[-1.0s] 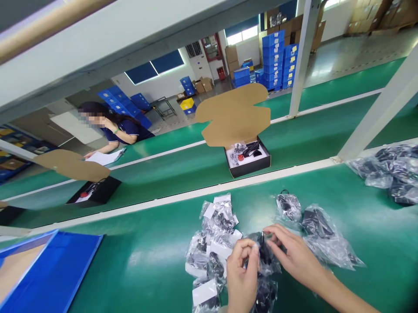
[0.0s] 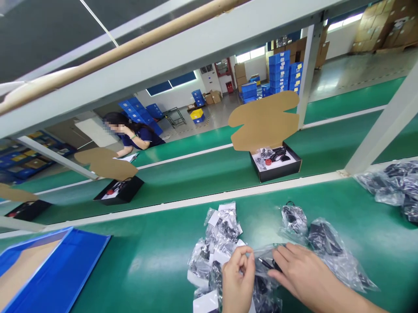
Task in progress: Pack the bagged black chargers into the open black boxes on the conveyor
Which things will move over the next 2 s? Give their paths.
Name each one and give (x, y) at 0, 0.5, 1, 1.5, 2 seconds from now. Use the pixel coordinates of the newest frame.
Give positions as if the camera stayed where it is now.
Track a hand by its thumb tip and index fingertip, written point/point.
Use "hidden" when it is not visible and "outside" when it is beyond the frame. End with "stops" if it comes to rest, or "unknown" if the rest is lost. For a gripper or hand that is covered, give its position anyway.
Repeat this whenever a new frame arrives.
bagged black charger: (266, 261) (275, 265) (280, 268) (283, 276) (260, 260)
left hand: (254, 251)/(255, 257) (258, 255)/(259, 260) (263, 257)/(262, 263) (265, 267)/(265, 269) (245, 243)/(265, 245)
right hand: (272, 270)/(276, 263) (279, 279)/(286, 269) (291, 288)/(309, 291) (284, 266)/(280, 277) outside

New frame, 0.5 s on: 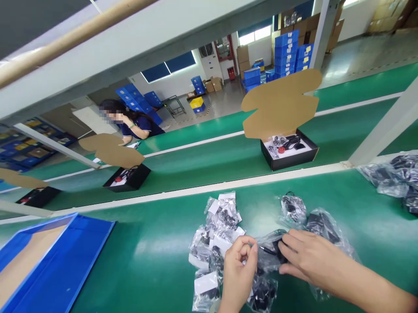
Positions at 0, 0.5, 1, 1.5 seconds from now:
bagged black charger: (272, 251) (277, 254) (279, 261) (258, 246)
left hand: (256, 242)/(257, 247) (260, 244)/(259, 250) (262, 253)/(263, 254) (244, 230)/(263, 233)
right hand: (275, 264)/(283, 255) (287, 272)/(304, 275) (281, 253)/(277, 263) outside

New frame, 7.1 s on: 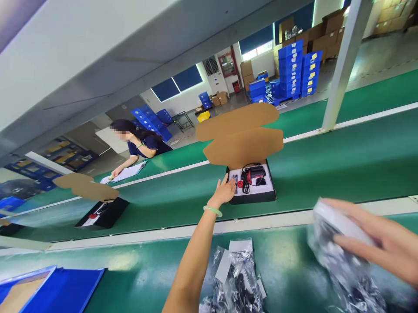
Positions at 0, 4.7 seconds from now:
left hand: (236, 187)/(240, 183) outside

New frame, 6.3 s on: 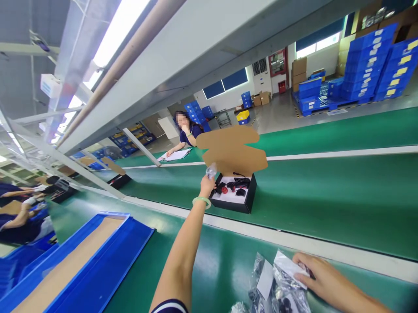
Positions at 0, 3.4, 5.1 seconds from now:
black charger with cord: (211, 172) (215, 284) outside
clear plastic charger bag: (211, 170) (209, 273) outside
accessory bag with white label: (289, 273) (323, 176) outside
left hand: (216, 171)/(217, 175) (203, 280)/(202, 269) outside
right hand: (296, 271)/(297, 274) (310, 190)/(313, 188) (309, 270)/(305, 277)

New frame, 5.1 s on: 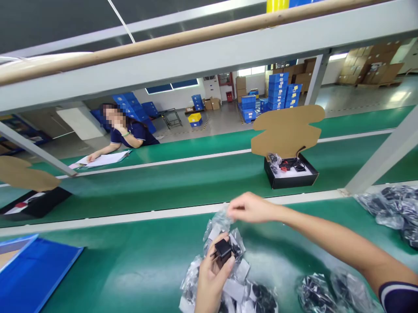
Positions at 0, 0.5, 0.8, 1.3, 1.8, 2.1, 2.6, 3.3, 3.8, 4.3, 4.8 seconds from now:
black charger with cord: (223, 251) (231, 242) (235, 237) (280, 214) (309, 223) (317, 227) (314, 229) (322, 217) (322, 210) (308, 209) (331, 214)
clear plastic charger bag: (222, 218) (251, 211) (251, 211) (251, 211) (251, 211) (251, 211) (251, 211) (251, 211) (251, 211) outside (277, 208)
accessory bag with white label: (275, 161) (290, 155) (324, 153) (324, 153) (324, 153) (324, 153) (324, 153) (324, 153) hidden hidden hidden
right hand: (233, 206)/(231, 211) (289, 151)/(292, 151) (285, 174)/(282, 166) (277, 221)/(270, 221) (314, 228)/(296, 218) (308, 234)/(303, 217) (311, 245)/(304, 220) (318, 221)/(312, 208) (314, 215)/(307, 209) (308, 211)/(302, 215) (335, 215)/(324, 211)

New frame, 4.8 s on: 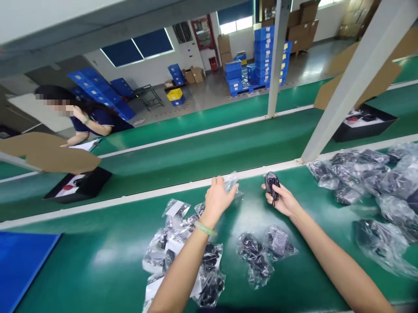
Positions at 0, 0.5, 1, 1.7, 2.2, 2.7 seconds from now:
black charger with cord: (272, 185) (250, 184) (252, 193) (243, 207) (214, 215) (205, 232)
clear plastic charger bag: (231, 184) (240, 196) (248, 199) (244, 202) (218, 208) (211, 228)
left hand: (234, 184)/(224, 180) (241, 186)/(239, 190) (245, 185)/(251, 186) (231, 189)/(234, 191) (206, 198)/(223, 201) (196, 231)/(209, 218)
right hand: (272, 186)/(269, 183) (245, 186)/(244, 178) (243, 196)/(244, 189) (251, 195)/(248, 188) (224, 241)/(219, 245) (214, 229)/(213, 228)

